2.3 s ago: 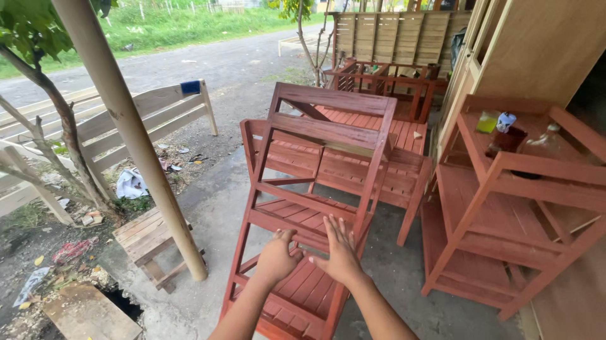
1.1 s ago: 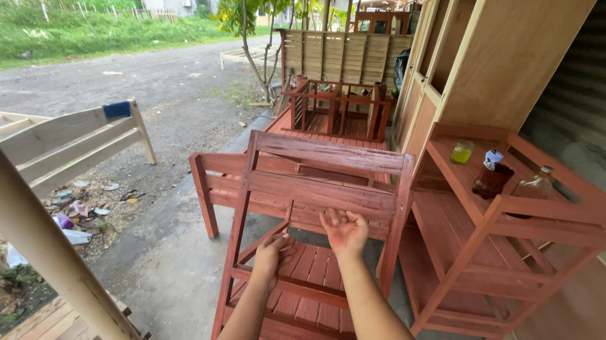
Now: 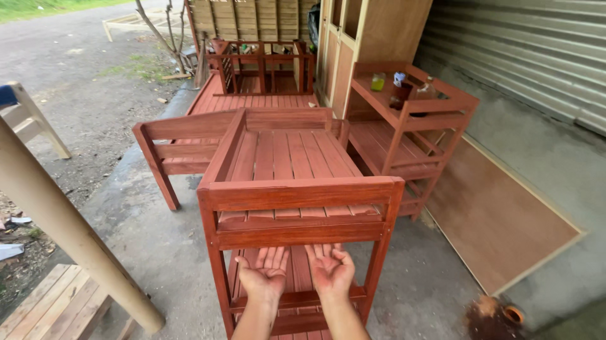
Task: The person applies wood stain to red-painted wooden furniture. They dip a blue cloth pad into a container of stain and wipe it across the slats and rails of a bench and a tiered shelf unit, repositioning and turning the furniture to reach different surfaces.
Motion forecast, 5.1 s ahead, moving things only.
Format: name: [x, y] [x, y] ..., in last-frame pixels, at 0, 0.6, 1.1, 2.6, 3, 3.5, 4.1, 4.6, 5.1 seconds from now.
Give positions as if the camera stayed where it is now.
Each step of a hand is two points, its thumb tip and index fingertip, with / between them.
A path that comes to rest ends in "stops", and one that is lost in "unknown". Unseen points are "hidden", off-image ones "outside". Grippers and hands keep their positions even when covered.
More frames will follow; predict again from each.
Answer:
red slatted wooden shelf unit: [294, 203] [295, 247] [298, 288] [287, 280] stops
left hand: [234, 258]/[269, 244] [242, 339]/[267, 319] outside outside [506, 253]/[498, 261] [483, 193]/[475, 204] [458, 128]/[436, 133] [420, 89]/[397, 82] [409, 97]/[394, 87]
right hand: [337, 248]/[336, 231] outside/[339, 301] outside outside [546, 294]/[494, 271] [519, 214]/[486, 209] [475, 158]/[464, 155] [426, 114]/[425, 112] [424, 118]/[422, 115]

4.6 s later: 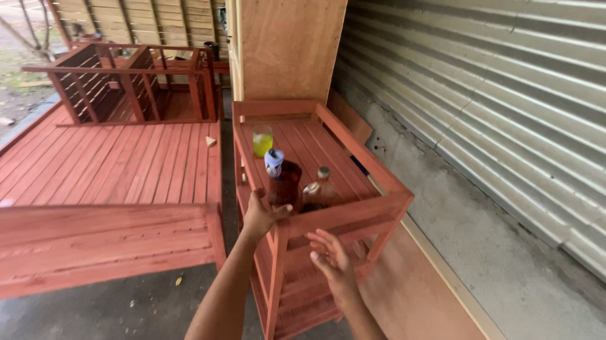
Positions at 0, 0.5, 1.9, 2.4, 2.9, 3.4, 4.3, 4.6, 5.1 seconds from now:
dark red stain container: [284, 185] [284, 186] outside hidden hidden hidden hidden hidden hidden
right hand: [314, 249]/[318, 230] [313, 248]/[316, 230] outside unknown

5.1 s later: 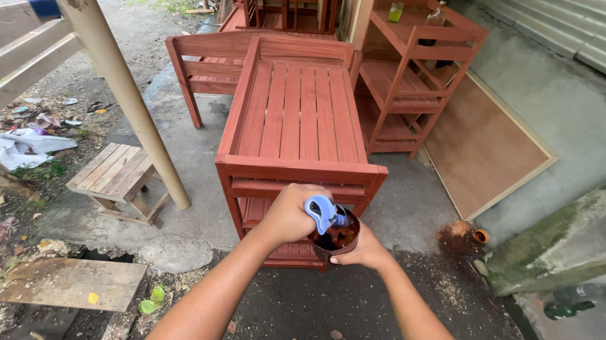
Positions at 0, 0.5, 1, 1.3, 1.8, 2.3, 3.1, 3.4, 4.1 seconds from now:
dark red stain container: [336, 234] [353, 229] [357, 230] [349, 226] [354, 245] [380, 252] [352, 242] [365, 242] [373, 247]
blue cloth pad: [324, 213] [342, 235] [349, 240] [340, 244] [285, 224] [308, 212] [270, 202] [321, 206] [353, 205]
left hand: [327, 217]/[325, 210] [342, 241]/[350, 230] [347, 253]/[353, 242] [341, 256]/[342, 242] [286, 239]/[290, 227] [310, 227]/[315, 212] [271, 209]/[273, 195] [324, 216]/[329, 206] [357, 211]/[357, 206]
right hand: [333, 260]/[333, 214] [343, 256]/[344, 215] [349, 253]/[351, 218] [346, 252]/[350, 216] [347, 264]/[356, 231] [372, 270]/[383, 240] [346, 262]/[354, 229] [359, 262]/[368, 230] [368, 266]/[376, 234]

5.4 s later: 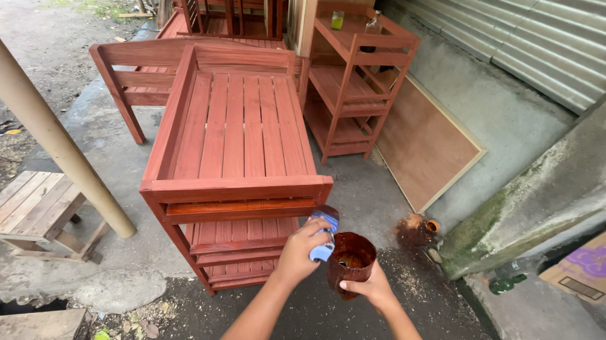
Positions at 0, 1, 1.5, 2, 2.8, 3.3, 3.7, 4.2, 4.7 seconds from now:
dark red stain container: [351, 263] [337, 252] [356, 225] [368, 187] [384, 114] [364, 62] [344, 30] [357, 27] [357, 31]
blue cloth pad: [323, 234] [313, 246] [348, 211] [381, 162] [382, 87] [361, 45] [341, 20] [356, 17] [356, 16]
left hand: [325, 248]/[327, 239] [317, 253]/[320, 237] [345, 211]/[353, 198] [377, 169]/[384, 153] [388, 81]/[375, 80] [370, 58]/[362, 43] [351, 33]/[339, 16] [364, 28]/[353, 17] [351, 43]/[341, 40]
right hand: [342, 284]/[352, 250] [319, 276]/[340, 241] [334, 242]/[364, 206] [354, 193]/[373, 171] [378, 120]/[388, 104] [358, 72]/[367, 58] [352, 57]/[364, 43] stops

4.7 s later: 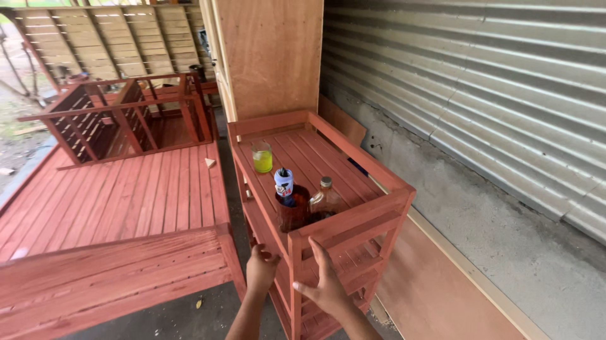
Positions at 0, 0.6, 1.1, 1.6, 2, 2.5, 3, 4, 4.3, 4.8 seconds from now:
left hand: [285, 245]/[264, 234] outside outside outside unknown
right hand: [294, 284]/[313, 239] outside outside outside unknown

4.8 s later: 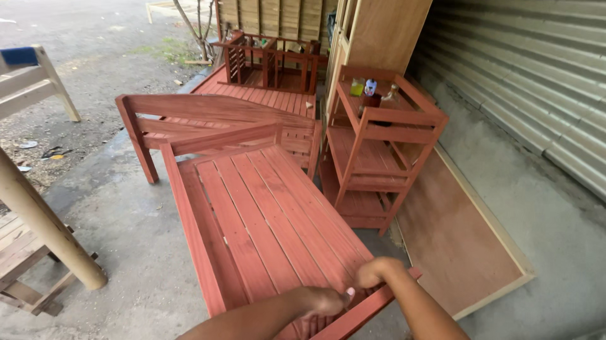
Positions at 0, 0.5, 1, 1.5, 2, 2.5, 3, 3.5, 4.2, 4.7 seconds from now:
red slatted wooden shelf unit: [275, 236] [280, 245] [280, 245] [280, 245] [294, 231] [281, 266] [281, 270] [282, 268] [270, 255] [274, 211]
left hand: [352, 289]/[341, 322] [256, 242]/[239, 243] [202, 231]/[200, 225] [208, 175]/[208, 171] [236, 158]/[244, 156] [248, 152]/[255, 157] [266, 163]/[271, 169] [264, 167]/[275, 175] [251, 165]/[257, 175] [218, 144]/[223, 152]
right hand: [360, 295]/[361, 301] [276, 253]/[283, 259] [227, 207]/[237, 211] [233, 150]/[236, 159] [239, 154]/[227, 157] [249, 154]/[243, 152] [256, 165]/[253, 170] [258, 167]/[258, 176] [237, 165]/[228, 174] [211, 149]/[211, 165]

